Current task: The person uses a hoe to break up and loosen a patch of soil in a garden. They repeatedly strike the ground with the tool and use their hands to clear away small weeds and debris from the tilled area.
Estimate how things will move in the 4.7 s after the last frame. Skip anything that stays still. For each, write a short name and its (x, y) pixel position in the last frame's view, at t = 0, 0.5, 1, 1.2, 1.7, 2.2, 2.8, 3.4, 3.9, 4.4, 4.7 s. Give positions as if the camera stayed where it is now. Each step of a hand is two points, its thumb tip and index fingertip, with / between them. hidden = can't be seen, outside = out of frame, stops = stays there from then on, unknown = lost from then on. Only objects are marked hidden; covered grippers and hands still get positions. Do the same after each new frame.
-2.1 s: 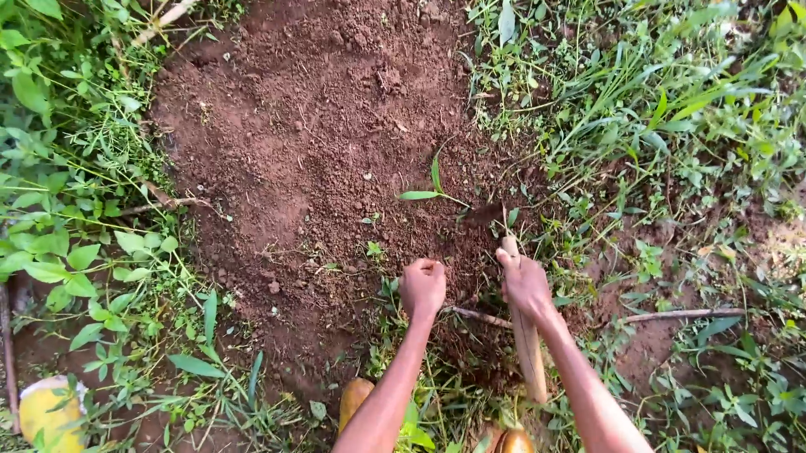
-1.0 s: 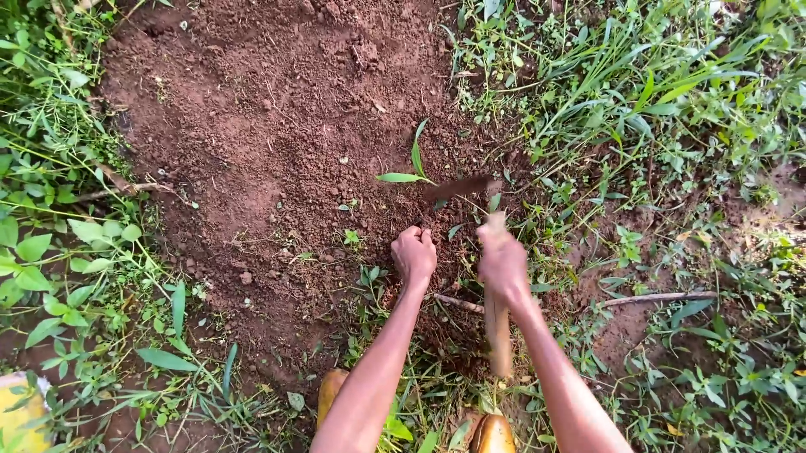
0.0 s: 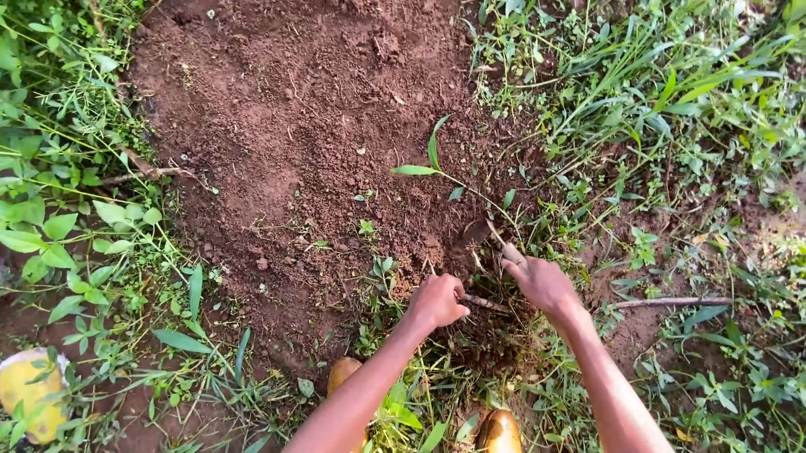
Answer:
small hand hoe with wooden handle: (514, 258) (482, 252) (449, 206) (404, 206) (449, 227) (371, 255) (344, 204) (383, 249) (423, 302) (425, 276) (391, 292)
left hand: (462, 315)/(462, 305) (457, 298)/(454, 292) (415, 282)/(395, 262) (441, 334)/(427, 311) (361, 296)/(336, 279) (385, 335)/(381, 329) (404, 325)/(393, 312) (416, 417)/(361, 348) (415, 414)/(405, 393) (468, 417)/(440, 399) (422, 399)/(406, 404)
right hand: (508, 268)/(518, 286) (470, 257)/(483, 279) (434, 198)/(436, 228) (389, 207)/(403, 231) (439, 234)/(455, 258) (358, 256)/(377, 275) (319, 214)/(349, 231) (374, 259)/(401, 268) (421, 313)/(449, 303) (417, 283)/(443, 286) (387, 301)/(417, 295)

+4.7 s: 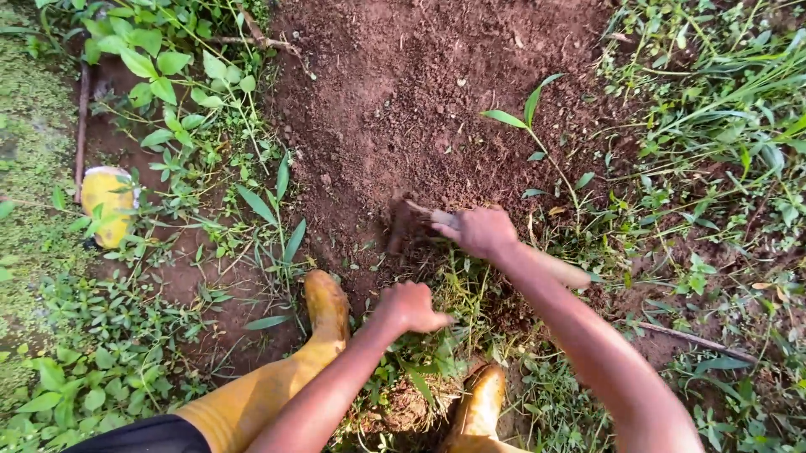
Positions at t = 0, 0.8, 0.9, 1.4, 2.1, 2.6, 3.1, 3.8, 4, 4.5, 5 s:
small hand hoe with wooden handle: (446, 221) (454, 217) (476, 214) (448, 202) (548, 181) (532, 213) (537, 255) (570, 162) (546, 162) (692, 67) (696, 45)
left hand: (443, 320)/(425, 320) (451, 303)/(431, 297) (440, 311)/(422, 310) (440, 277)/(435, 286) (494, 290)/(481, 260) (523, 219)/(498, 241) (591, 185)/(583, 185) (524, 122)/(519, 115) (493, 114)/(496, 101) (512, 56)/(517, 57) (615, 13)/(628, 2)
right hand: (441, 227)/(467, 234) (444, 223)/(472, 231) (466, 220)/(493, 231) (438, 210)/(464, 216) (559, 144)/(535, 176) (524, 204)/(519, 229) (530, 198)/(525, 216) (582, 127)/(552, 157) (530, 148)/(524, 167) (682, 44)/(668, 65) (719, 14)/(683, 41)

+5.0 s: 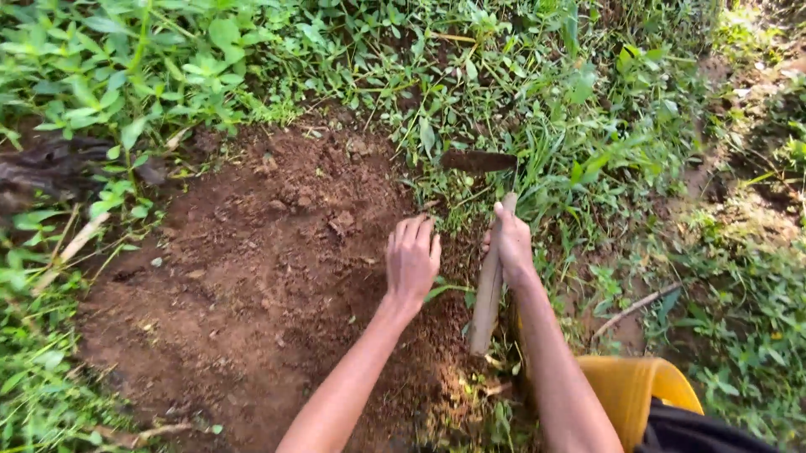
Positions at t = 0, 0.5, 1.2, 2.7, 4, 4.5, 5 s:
small hand hoe with wooden handle: (501, 226) (488, 228) (477, 237) (468, 213) (466, 211) (470, 215) (476, 223)
left hand: (432, 236)/(433, 222) (426, 197)/(430, 193) (413, 206)/(415, 204) (415, 201)/(413, 198) (417, 189)/(417, 194) (420, 193)/(418, 199) (417, 196)/(416, 201)
right hand: (497, 204)/(490, 225) (482, 216)/(474, 241) (474, 222)/(465, 245) (463, 206)/(454, 229) (468, 202)/(455, 226) (473, 208)/(457, 230) (480, 213)/(465, 236)

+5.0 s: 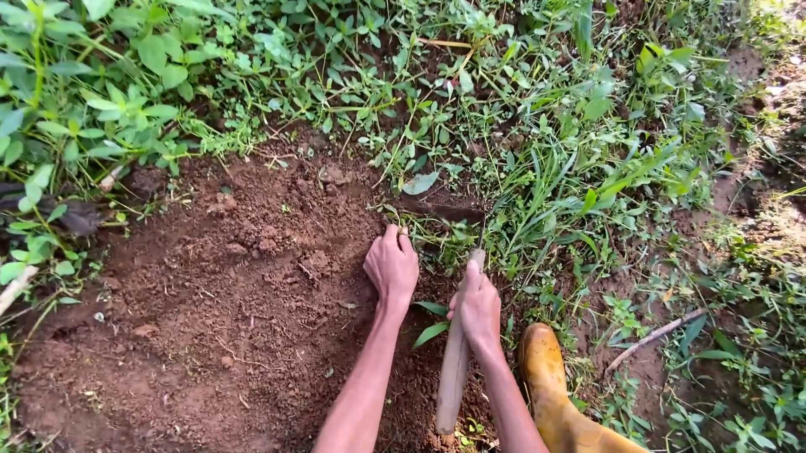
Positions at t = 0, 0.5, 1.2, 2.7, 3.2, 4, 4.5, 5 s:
small hand hoe with wooden handle: (471, 273) (453, 264) (460, 266) (498, 284) (539, 291) (496, 300) (490, 281) (507, 341)
left hand: (403, 234)/(403, 239) (399, 236)/(403, 237) (395, 249)/(396, 247) (457, 366)/(465, 352) (426, 307)/(431, 298) (439, 258)/(430, 238) (439, 277)/(443, 273) (429, 288)/(432, 272)
right hand: (476, 262)/(458, 288) (451, 257)/(441, 286) (454, 259)/(446, 280) (496, 272)/(486, 294) (550, 275)/(523, 290) (498, 285)/(481, 308) (494, 258)/(473, 287) (504, 326)/(491, 350)

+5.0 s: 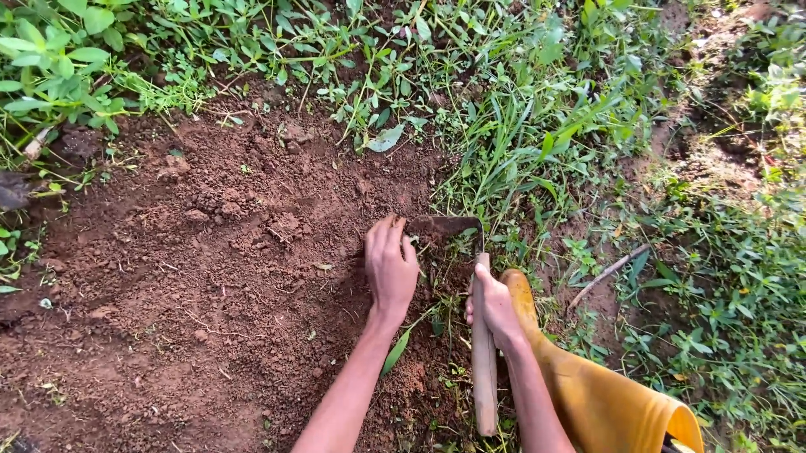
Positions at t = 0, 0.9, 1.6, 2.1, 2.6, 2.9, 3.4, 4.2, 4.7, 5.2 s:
small hand hoe with wooden handle: (482, 279) (504, 272) (483, 288) (494, 286) (467, 280) (486, 304) (475, 264) (485, 278) (507, 284) (464, 301)
left hand: (404, 237)/(406, 222) (409, 254)/(413, 251) (395, 255)/(400, 241) (390, 251)/(393, 234) (407, 248)/(408, 242) (415, 246)/(416, 245) (417, 265)/(420, 260) (448, 325)/(452, 309) (420, 299)/(418, 288) (387, 275)/(390, 261)
right hand: (478, 266)/(468, 291) (513, 253)/(488, 275) (487, 273)/(471, 294) (501, 274)/(480, 292) (471, 259)/(453, 281) (491, 288)/(472, 310) (477, 244)/(461, 272) (481, 259)/(469, 292) (519, 266)/(487, 293) (462, 286)/(449, 312)

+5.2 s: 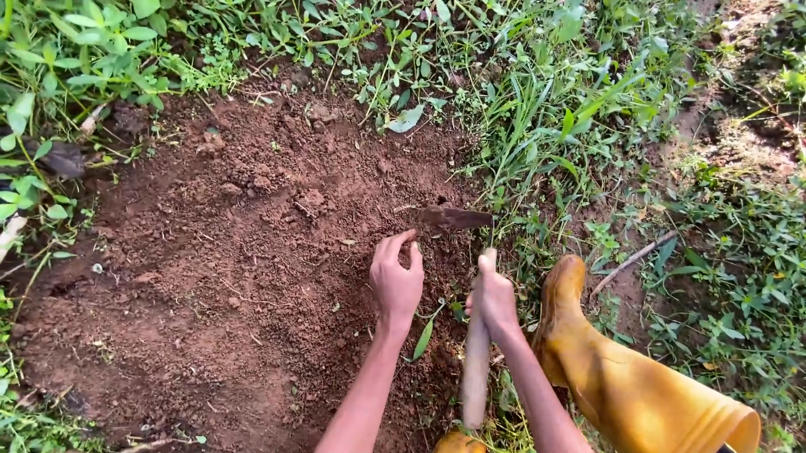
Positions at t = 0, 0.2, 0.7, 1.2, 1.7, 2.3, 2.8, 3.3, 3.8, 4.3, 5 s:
small hand hoe with wooden handle: (485, 274) (518, 265) (501, 271) (487, 280) (503, 284) (520, 275) (495, 277) (475, 274) (516, 242) (508, 274) (461, 162)
left hand: (410, 247)/(412, 234) (397, 247)/(401, 235) (399, 246)/(404, 232) (409, 246)/(409, 233) (427, 240)/(427, 235) (417, 230)/(419, 227) (417, 231)/(419, 232) (427, 252)/(430, 253) (467, 311)/(474, 290) (401, 238)/(414, 221) (462, 365)/(451, 369)
right hand: (483, 260)/(470, 286) (527, 249)/(500, 268) (500, 257)/(486, 277) (486, 262)/(472, 289) (504, 270)/(489, 294) (522, 259)/(503, 280) (496, 263)/(482, 280) (470, 258)/(461, 283) (510, 226)/(500, 256) (495, 266)/(500, 291) (457, 137)/(449, 167)

